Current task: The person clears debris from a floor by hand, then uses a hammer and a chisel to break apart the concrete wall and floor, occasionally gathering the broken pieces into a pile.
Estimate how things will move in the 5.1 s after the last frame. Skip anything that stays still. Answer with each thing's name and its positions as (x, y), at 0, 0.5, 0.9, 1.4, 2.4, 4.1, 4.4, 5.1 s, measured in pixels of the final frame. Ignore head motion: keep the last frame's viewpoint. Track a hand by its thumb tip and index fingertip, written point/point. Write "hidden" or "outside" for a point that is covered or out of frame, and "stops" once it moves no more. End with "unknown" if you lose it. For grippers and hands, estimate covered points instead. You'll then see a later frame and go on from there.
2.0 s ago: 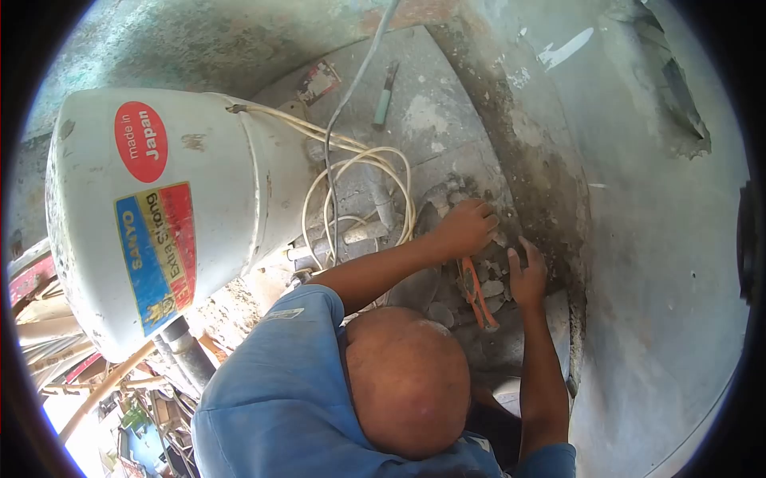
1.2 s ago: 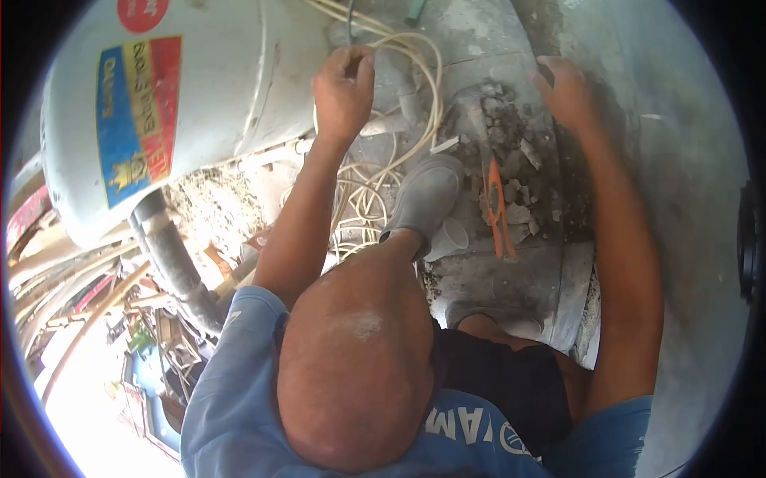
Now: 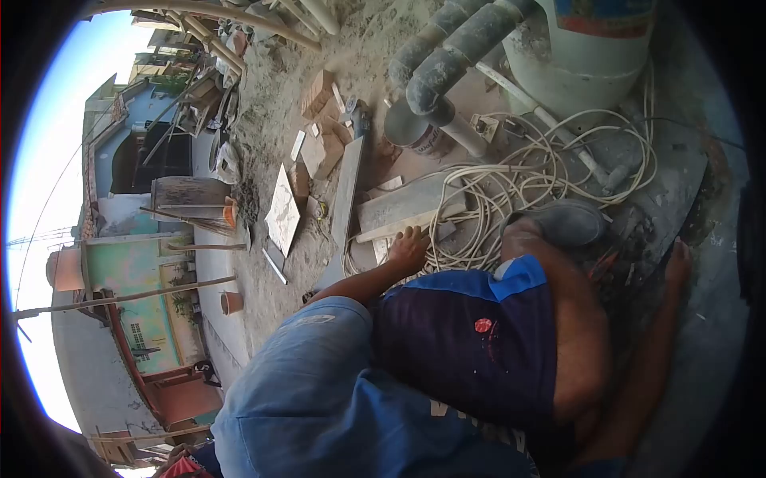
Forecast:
rectangular gray tile offcut: (410, 208) (407, 205) (392, 189) (360, 260) (364, 265) hidden hidden hidden
left hand: (427, 259)/(430, 244) (416, 251)/(421, 236) (364, 223)/(370, 221) (366, 267)/(364, 260) (463, 86)/(440, 36) (242, 215)/(235, 201) (179, 226)/(178, 215) (495, 192)/(490, 184)
right hand: (678, 240)/(680, 241) (676, 245)/(678, 247) (675, 239)/(676, 239) (672, 245)/(673, 245) (670, 244)/(668, 252) (660, 280)/(660, 280) (663, 273)/(662, 274) (628, 243)/(638, 248)

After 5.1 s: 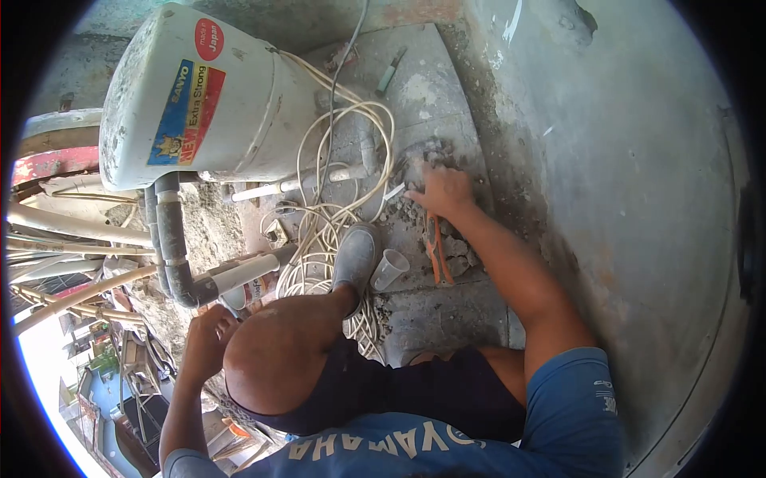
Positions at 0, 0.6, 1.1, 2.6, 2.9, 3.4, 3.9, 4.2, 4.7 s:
steel chisel with green grip: (391, 71) (391, 71) (398, 62) (514, 205) (510, 187) (510, 188) (496, 166) (511, 153) (507, 182)
left hand: (237, 326)/(232, 325) (401, 142)/(395, 136) (394, 78)/(389, 71) unknown
right hand: (417, 190)/(433, 179) (423, 235)/(426, 226) (460, 267)/(475, 256) (511, 210)/(517, 202) (507, 196)/(511, 187) (509, 196)/(512, 188) (506, 178)/(509, 169) (505, 157)/(509, 150) (504, 195)/(509, 191)

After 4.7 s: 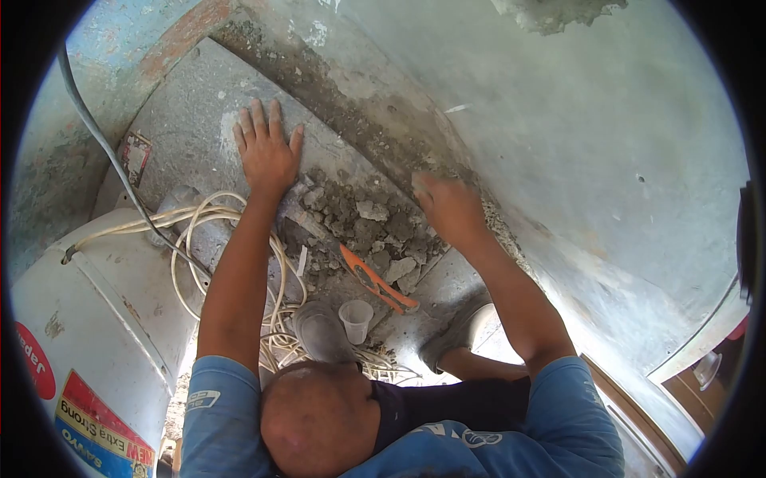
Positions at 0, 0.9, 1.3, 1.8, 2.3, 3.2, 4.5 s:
steel chisel with green grip: (419, 182) hidden hidden hidden (471, 219) (436, 175) (292, 196)
claw hammer with orange handle: (354, 261) (354, 261) (354, 261) (354, 261) (354, 261) (354, 261) (344, 247)
right hand: (424, 196)/(425, 186) (376, 125)/(373, 125) (382, 131)/(380, 134) (440, 208)/(440, 202) (465, 238)/(468, 232) (435, 189)/(438, 174) (340, 278)/(351, 256)

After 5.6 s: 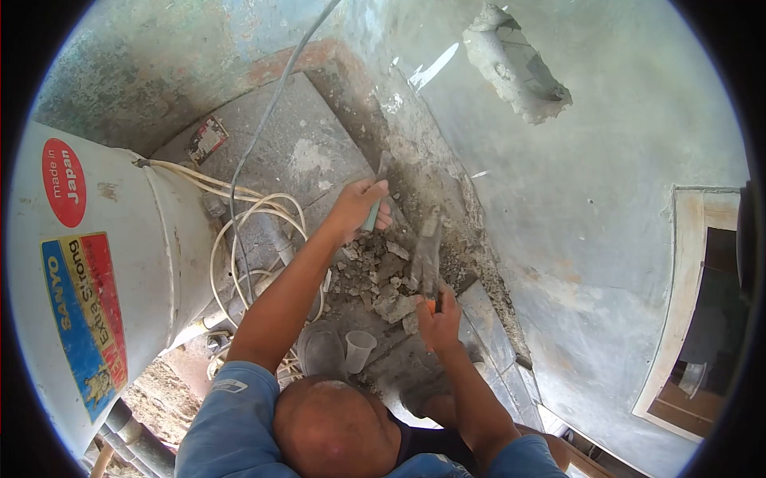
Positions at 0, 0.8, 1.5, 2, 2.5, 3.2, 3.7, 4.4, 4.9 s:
steel chisel with green grip: (377, 194) (414, 176) (433, 168) (431, 176) (434, 170) (438, 165) (437, 161) (418, 171) (420, 164)
claw hammer with orange handle: (431, 275) (426, 303) (466, 242) (553, 298) (536, 269) (503, 260) (467, 229) (521, 308) (516, 315)
left hand: (381, 182)/(385, 192) (424, 156)/(426, 168) (431, 155)/(432, 166) (424, 162)/(432, 173) (427, 152)/(434, 164) (429, 152)/(432, 165) (430, 148)/(433, 162) (414, 152)/(421, 162) (417, 149)/(425, 160)
right hand: (425, 295)/(435, 282) (431, 297)/(443, 279) (447, 265)/(460, 257) (487, 283)/(485, 298) (477, 264)/(477, 268) (460, 270)/(465, 282) (453, 256)/(458, 267) (458, 274)/(463, 276) (462, 265)/(465, 280)

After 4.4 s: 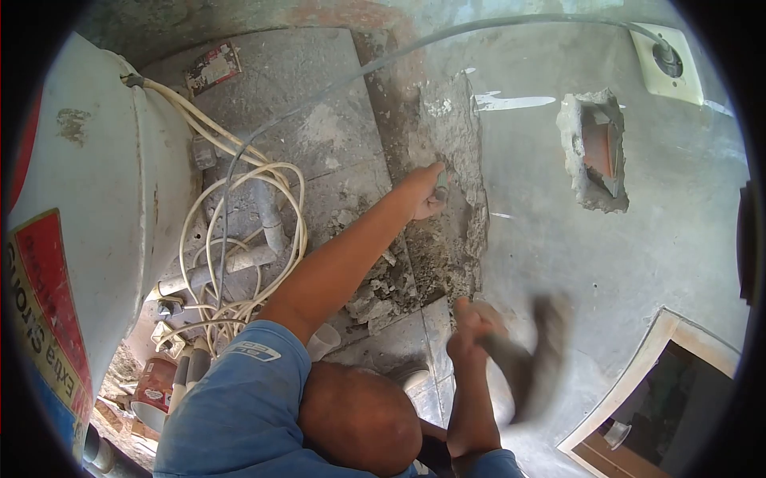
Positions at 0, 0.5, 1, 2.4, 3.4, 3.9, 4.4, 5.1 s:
steel chisel with green grip: (439, 185) (444, 179) (454, 178) (448, 173) (454, 180) (453, 171) stops
claw hammer with orange handle: (509, 353) (506, 360) (466, 261) (455, 251) (534, 330) (528, 316) (582, 357) (458, 255)
right hand: (470, 314)/(470, 315) (482, 311)/(473, 321) (449, 287)/(452, 301) (451, 274)/(451, 291) (486, 308)/(481, 318) (482, 303)/(476, 315) (525, 297)/(507, 310) (440, 274)/(440, 289)

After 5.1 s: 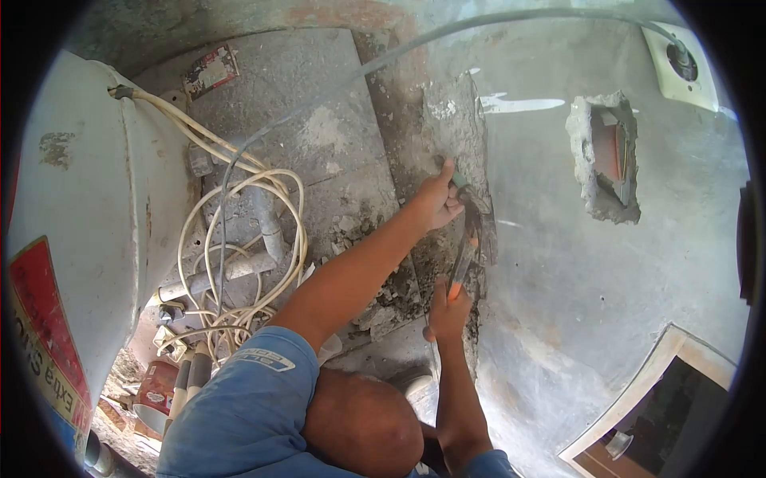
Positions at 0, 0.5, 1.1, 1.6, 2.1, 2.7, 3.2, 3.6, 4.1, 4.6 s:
steel chisel with green grip: (457, 178) (459, 180) (448, 186) (443, 221) (437, 231) (447, 232) (455, 228) (458, 225) (457, 222) (460, 219)
claw hammer with orange handle: (462, 263) (479, 261) (498, 292) (510, 321) (498, 353) (527, 355) (527, 360) (540, 380) (530, 364) (559, 407)
left hand: (450, 158)/(447, 185) (453, 158)/(450, 183) (446, 171)/(446, 187) (448, 204)/(444, 216) (446, 213)/(439, 232) (452, 215)/(449, 227) (460, 214)/(456, 229) (459, 212)/(457, 226) (452, 207)/(455, 219) (455, 203)/(456, 215)
right hand: (443, 283)/(443, 298) (459, 276)/(454, 291) (461, 300)/(458, 311) (469, 325)/(465, 337) (469, 337)/(467, 352) (483, 346)/(480, 361) (482, 350)/(481, 358) (500, 367)/(499, 358) (490, 351)/(489, 350) (523, 359)/(507, 362)

